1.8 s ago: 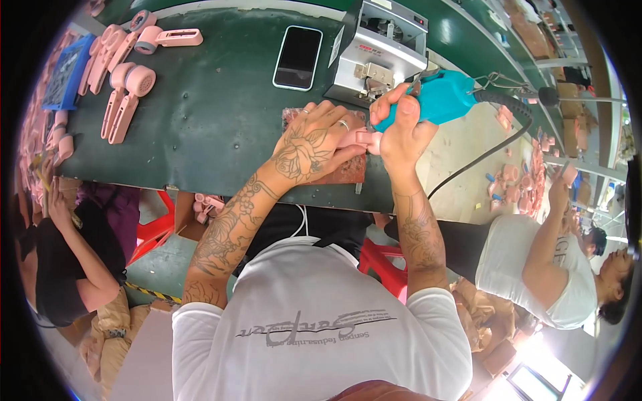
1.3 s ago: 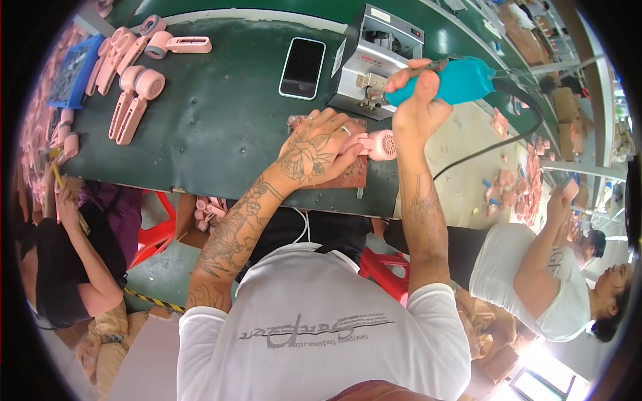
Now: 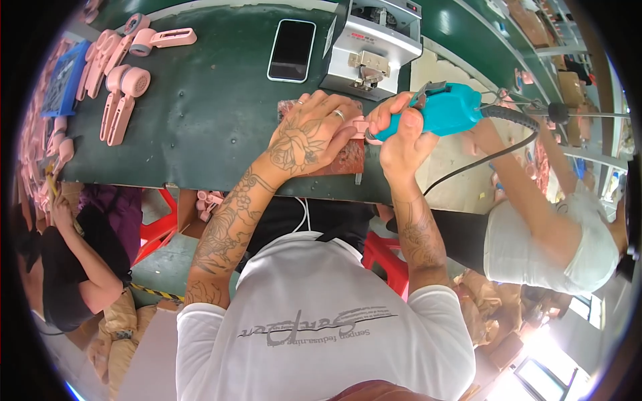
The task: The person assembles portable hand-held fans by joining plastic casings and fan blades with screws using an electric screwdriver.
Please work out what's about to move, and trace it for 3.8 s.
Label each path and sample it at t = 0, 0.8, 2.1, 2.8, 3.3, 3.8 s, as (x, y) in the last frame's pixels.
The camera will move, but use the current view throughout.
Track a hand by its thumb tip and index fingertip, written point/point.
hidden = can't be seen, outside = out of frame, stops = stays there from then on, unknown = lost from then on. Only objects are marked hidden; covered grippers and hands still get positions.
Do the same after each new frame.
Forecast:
teal electric screwdriver: (433, 113) (461, 200) (450, 218) (449, 139) (437, 126) hidden
pink hand-held fan: (358, 127) (356, 145) (136, 96) stops
pink hand-held fan: hidden (451, 122) (453, 105) (358, 143) (351, 146) (352, 144)
left hand: (349, 132)/(355, 114) (330, 160)/(336, 143) (449, 127)/(434, 107) (349, 149)/(346, 130) (348, 149)/(338, 135) (353, 145)/(348, 126)
right hand: (408, 110)/(392, 108) (468, 217)/(434, 170) (441, 230)/(421, 195) (447, 154)/(412, 101) (428, 136)/(395, 94) unknown

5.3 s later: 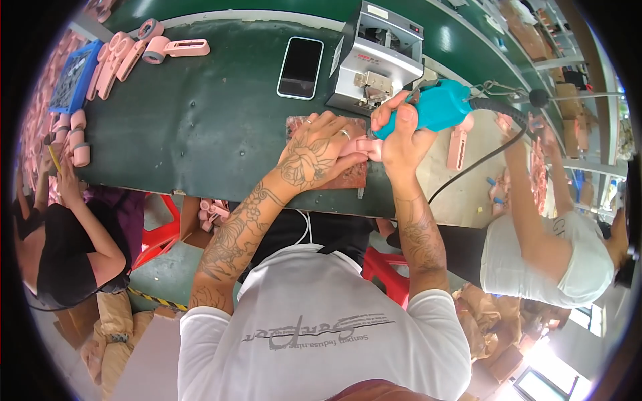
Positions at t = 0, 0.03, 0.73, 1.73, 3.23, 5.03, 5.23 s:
teal electric screwdriver: (429, 109) (429, 109) (467, 132) (504, 237) (435, 243) (423, 115) (423, 115)
pink hand-held fan: (361, 147) (361, 148) (371, 150) (360, 165) (353, 181) stops
left hand: (362, 160)/(350, 135) (362, 159)/(349, 135) (361, 163)/(361, 140) (344, 179)/(343, 160) (353, 196)/(341, 187) (331, 185)/(358, 176) (333, 184)/(358, 175)
right hand: (402, 102)/(389, 100) (402, 103)/(388, 102) (464, 134)/(426, 96) (512, 315)/(514, 218) (442, 283)/(411, 217) (348, 212)/(376, 177) (348, 215)/(377, 178)

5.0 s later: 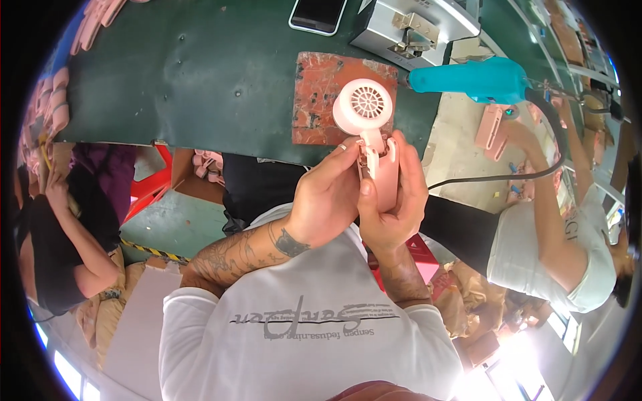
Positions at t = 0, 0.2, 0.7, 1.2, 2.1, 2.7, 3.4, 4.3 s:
pink hand-held fan: (372, 140) (370, 138) (359, 132) (380, 145) (465, 227) (494, 230) (449, 230) (438, 201)
pink handle casing half: hidden hidden (367, 181) hidden hidden (414, 204) (372, 154) (406, 186)
left hand: (348, 143)/(382, 136) (351, 143)/(383, 137) (341, 137)/(380, 137) (345, 176)/(367, 156) (400, 220)/(422, 191) (411, 212)/(438, 181) (372, 135)/(396, 131) (399, 181)/(416, 173)
right hand: (364, 179)/(406, 143) (364, 184)/(407, 144) (378, 214)/(434, 180) (369, 185)/(403, 148) (406, 220)/(423, 196) (424, 209)/(434, 179) (391, 205)/(415, 182) (371, 191)/(403, 194)

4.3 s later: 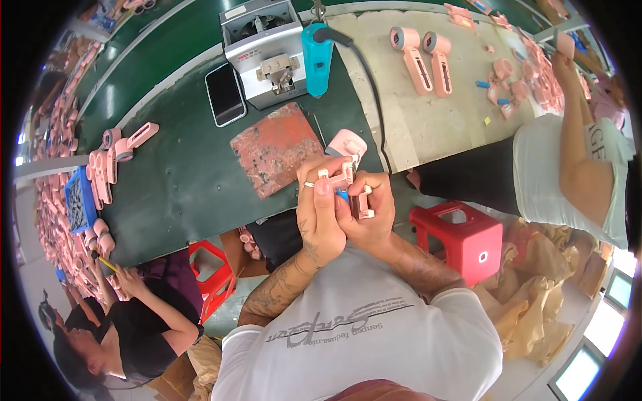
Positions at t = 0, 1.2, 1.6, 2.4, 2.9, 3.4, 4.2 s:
pink hand-held fan: (353, 175) (484, 168) (499, 74) (495, 71) stops
pink handle casing half: (336, 180) (266, 173) (267, 173) (411, 208) hidden hidden hidden
pink handle casing half: hidden hidden hidden hidden hidden (421, 297) (409, 232)
left hand: (320, 181)/(343, 164) (241, 161)/(262, 149) (242, 163)/(263, 147) (386, 216)/(394, 197) (393, 247)/(396, 242) (390, 250)/(393, 249) (385, 225)/(391, 210)
right hand: (331, 199)/(355, 186) (539, 118)/(520, 107) (492, 93)/(491, 93) (407, 219)/(412, 207) (426, 342)/(419, 336) (425, 295)/(429, 288) (417, 239)/(406, 225)

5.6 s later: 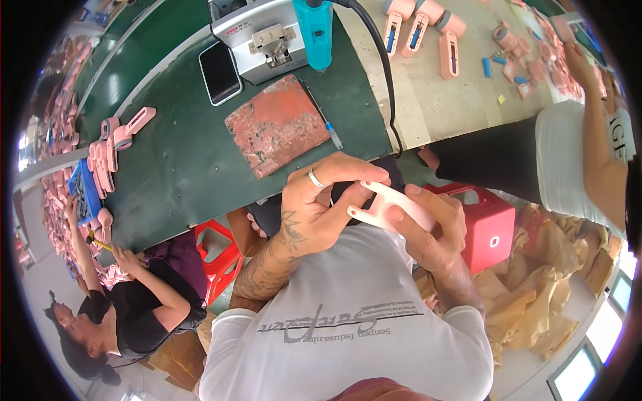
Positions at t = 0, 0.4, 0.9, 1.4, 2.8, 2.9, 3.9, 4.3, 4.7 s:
teal electric screwdriver: (315, 30) (315, 30) (315, 30) (315, 30) (414, 93) (416, 94) (459, 118) (457, 132) (433, 126)
pink handle casing half: (393, 209) (444, 136) (519, 36) hidden hidden hidden hidden hidden hidden
pink hand-held fan: (394, 24) (394, 24) (394, 24) (394, 24) (394, 24) (394, 24) (394, 24) (389, 16) (316, 105)
left hand: (363, 188)/(375, 174) (323, 169)/(323, 142) (286, 140)/(287, 129) (296, 138)/(295, 127) (329, 146)/(329, 137) (329, 146)/(328, 137) (391, 67)/(382, 48) (388, 31)/(376, 26) (305, 114)/(297, 105)
right hand: (396, 213)/(391, 210) (444, 153)/(437, 140) (529, 34)/(520, 32) (314, 65)/(346, 21) (527, 122)/(394, 45) (530, 126)/(397, 44) (451, 131)/(430, 86) (431, 139)/(427, 124) (450, 135)/(395, 99)

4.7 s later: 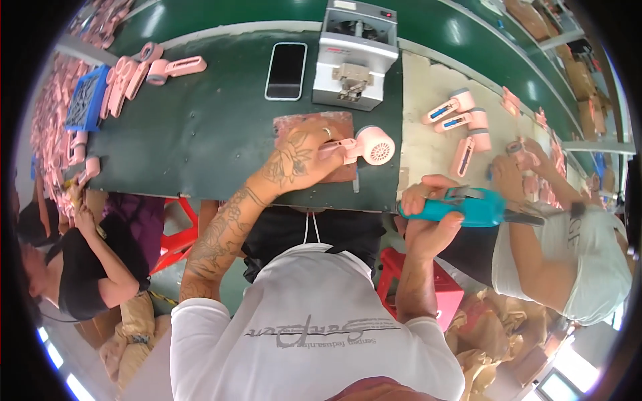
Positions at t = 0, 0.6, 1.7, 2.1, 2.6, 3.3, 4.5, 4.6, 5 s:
teal electric screwdriver: (453, 208) (379, 102) (380, 85) (372, 49) (379, 111) (386, 117) (449, 213) (451, 216) (454, 233)
pink hand-held fan: (358, 148) (347, 146) (345, 142) (343, 141) (340, 139) (338, 138) (158, 114) stops
left hand: (345, 151)/(341, 140) (345, 158)/(343, 134) (350, 155)/(344, 132) (336, 148)/(344, 131) (336, 148)/(341, 131) (338, 147)/(340, 129) (294, 103)/(285, 84) (428, 125)/(422, 107) (445, 109)/(435, 100)
right hand: (461, 216)/(425, 175) (396, 116)/(374, 92) (390, 85)/(372, 84) (372, 48)/(362, 55) (392, 118)/(373, 105) (377, 126)/(369, 123) (432, 232)/(412, 192) (431, 232)/(412, 193) (432, 247)/(418, 211)

